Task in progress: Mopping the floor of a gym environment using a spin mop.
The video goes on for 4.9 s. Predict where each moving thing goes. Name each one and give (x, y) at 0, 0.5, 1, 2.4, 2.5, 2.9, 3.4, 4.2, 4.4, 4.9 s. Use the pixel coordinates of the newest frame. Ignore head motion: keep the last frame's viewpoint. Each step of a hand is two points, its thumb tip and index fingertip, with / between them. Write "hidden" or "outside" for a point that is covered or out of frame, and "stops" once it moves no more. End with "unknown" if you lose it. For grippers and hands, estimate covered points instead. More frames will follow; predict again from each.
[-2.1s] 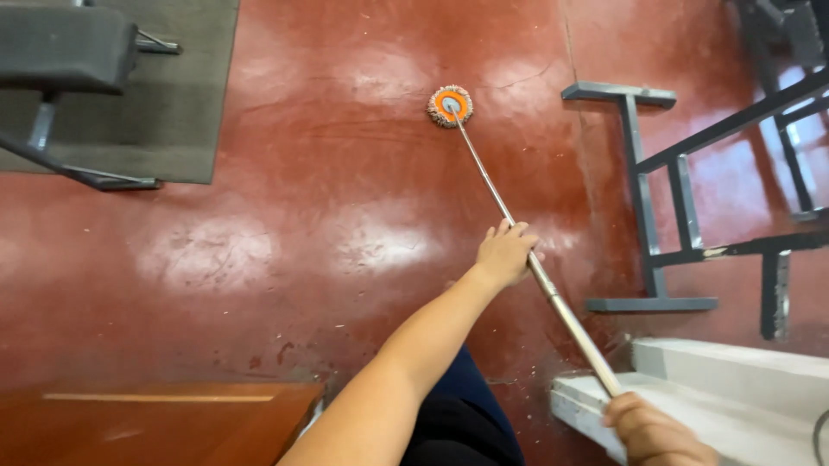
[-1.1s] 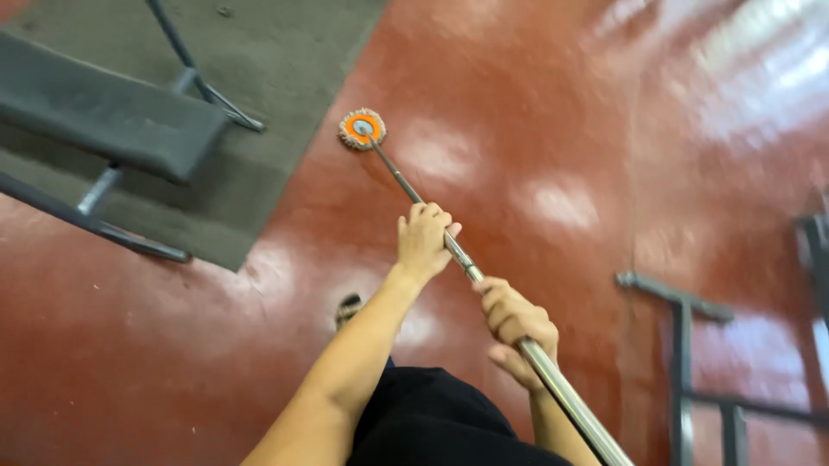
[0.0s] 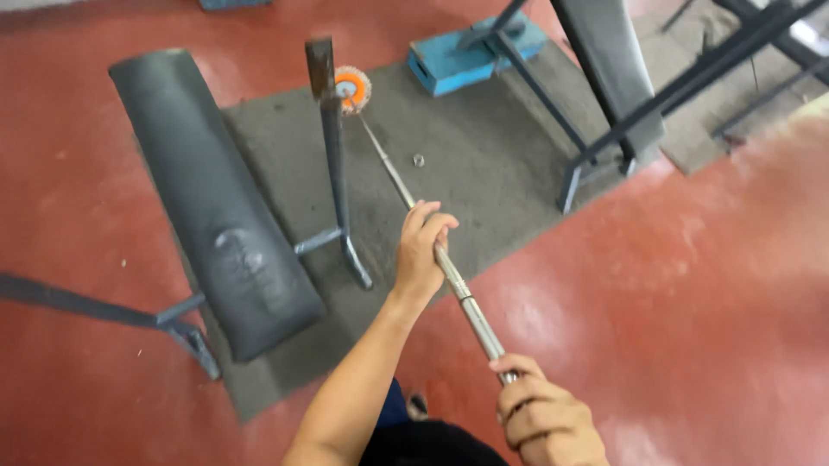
spin mop with orange head and steel handle: (347, 89) outside outside outside outside outside outside outside outside outside
left hand: (442, 236)/(453, 227) (435, 55)/(438, 48) (424, 67)/(424, 50) outside outside outside outside outside outside outside
right hand: (524, 436)/(528, 458) (501, 106)/(504, 121) (432, 11)/(434, 21) outside outside outside outside outside outside outside

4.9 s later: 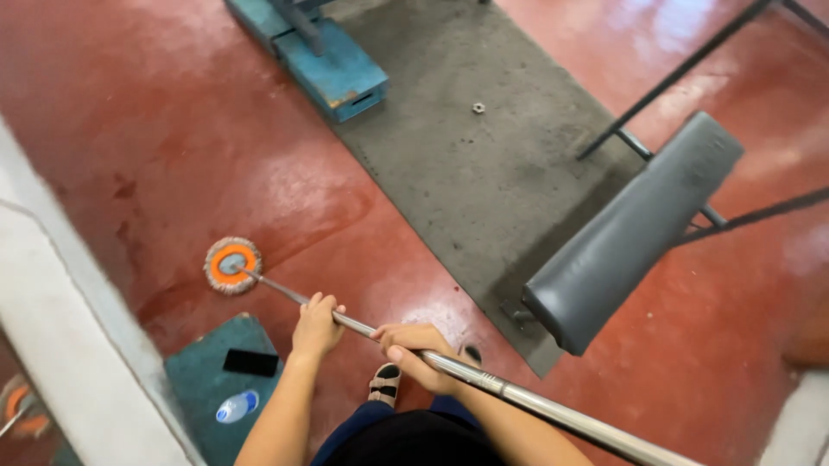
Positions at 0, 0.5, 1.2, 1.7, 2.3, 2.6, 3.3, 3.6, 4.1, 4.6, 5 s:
spin mop with orange head and steel handle: (233, 264) (425, 255) (390, 370) (475, 295) (409, 372) (524, 346) outside (565, 423) outside outside outside
left hand: (342, 312)/(336, 313) (493, 329)/(493, 324) (467, 397)/(466, 387) (562, 355)/(557, 346) (489, 379)/(479, 378) (599, 371)/(591, 362) (548, 440)/(540, 437) (655, 404)/(641, 397) outside outside outside
right hand: (395, 353)/(402, 368) (602, 425)/(602, 451) outside outside outside outside outside outside outside outside outside

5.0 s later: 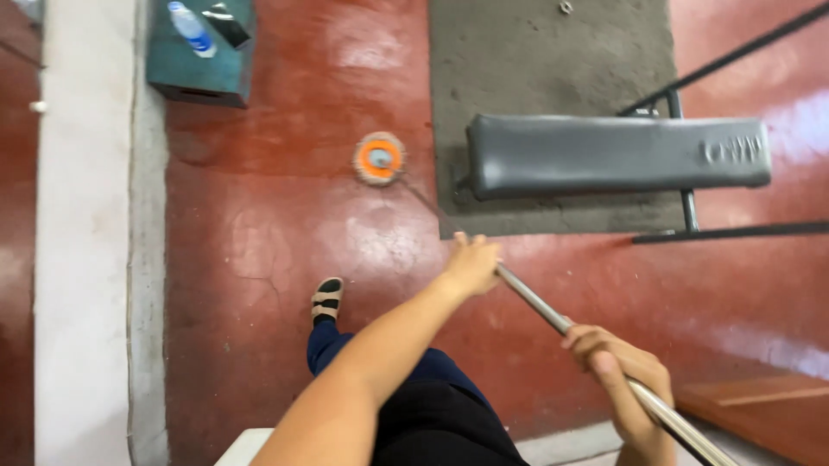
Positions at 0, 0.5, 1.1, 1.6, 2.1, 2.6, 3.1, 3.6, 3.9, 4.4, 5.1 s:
spin mop with orange head and steel handle: (380, 158) (306, 199) (212, 228) (458, 267) (254, 286) (69, 409) outside (219, 306) (251, 405) (301, 389) outside
left hand: (492, 268)/(488, 259) (424, 283)/(425, 269) (353, 297)/(350, 283) (565, 330)/(559, 316) (393, 314)/(392, 307) (306, 355)/(295, 348) (281, 437)/(272, 431) (394, 243)/(385, 237) (397, 306)/(394, 303) (430, 273)/(423, 271) (455, 421)/(449, 416)
right hand: (594, 357)/(583, 381) (496, 407)/(501, 415) (402, 407)/(413, 423) outside (486, 458)/(488, 465) outside outside (502, 290)/(516, 300) (523, 350)/(534, 335) (576, 309)/(588, 314) outside

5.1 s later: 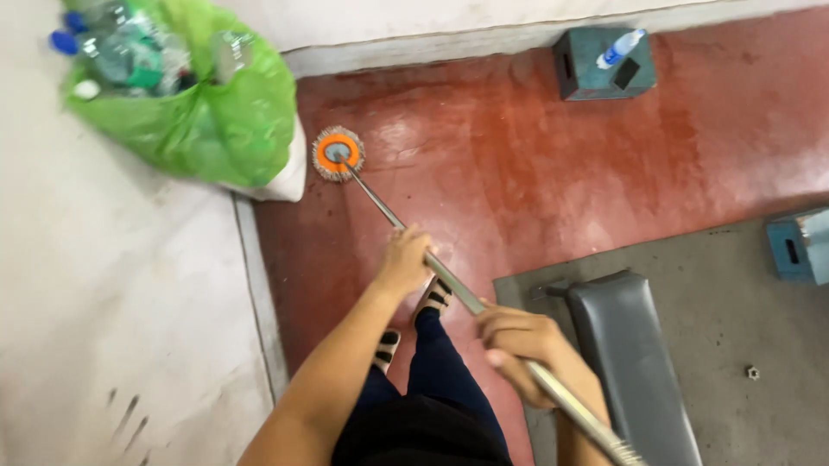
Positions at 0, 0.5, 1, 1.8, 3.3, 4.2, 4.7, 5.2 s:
spin mop with orange head and steel handle: (338, 153) (289, 184) (282, 233) (304, 263) outside outside outside outside
left hand: (427, 260)/(431, 253) (409, 250)/(400, 245) (425, 311)/(416, 312) (449, 354)/(437, 345) outside outside outside outside
right hand: (489, 356)/(502, 368) (421, 357)/(416, 372) outside outside outside outside outside outside

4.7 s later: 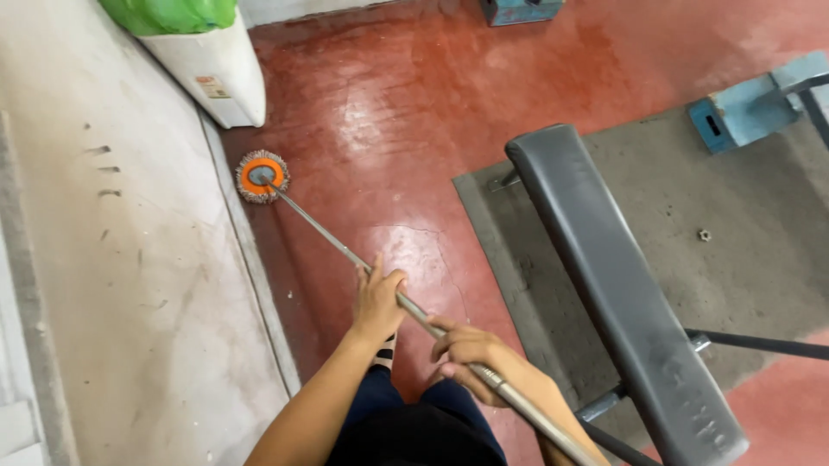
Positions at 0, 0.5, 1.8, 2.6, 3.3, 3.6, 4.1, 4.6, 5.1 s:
spin mop with orange head and steel handle: (262, 176) (494, 163) (491, 208) (212, 257) (206, 210) (277, 321) (543, 330) (412, 408) (518, 408)
left hand: (406, 296)/(406, 289) (537, 323)/(546, 320) (547, 355)/(554, 352) (389, 351)/(387, 350) (356, 305)/(362, 299) (421, 420)/(422, 410) outside/(604, 460) outside outside
right hand: (446, 371)/(452, 376) (602, 414)/(604, 431) outside outside (352, 416)/(372, 416) outside outside outside outside

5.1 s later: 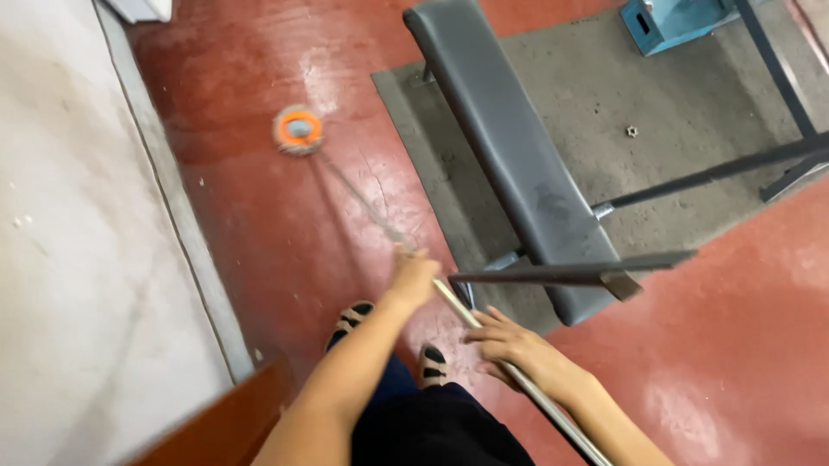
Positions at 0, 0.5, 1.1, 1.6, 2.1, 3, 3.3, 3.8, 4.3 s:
spin mop with orange head and steel handle: (298, 129) (353, 183) (253, 234) (360, 207) (170, 278) (59, 103) (47, 44) (81, 219) outside
left hand: (431, 274)/(433, 284) (461, 321)/(470, 321) (416, 350)/(421, 360) (470, 359)/(471, 350) (376, 355)/(365, 337) (276, 218)/(262, 200) (261, 197)/(256, 181) (312, 278)/(307, 279) outside
right hand: (481, 373)/(485, 362) (522, 441)/(546, 437) outside outside (401, 459)/(420, 445) (279, 335)/(292, 333) (214, 259)/(236, 263) (334, 449)/(355, 445) outside

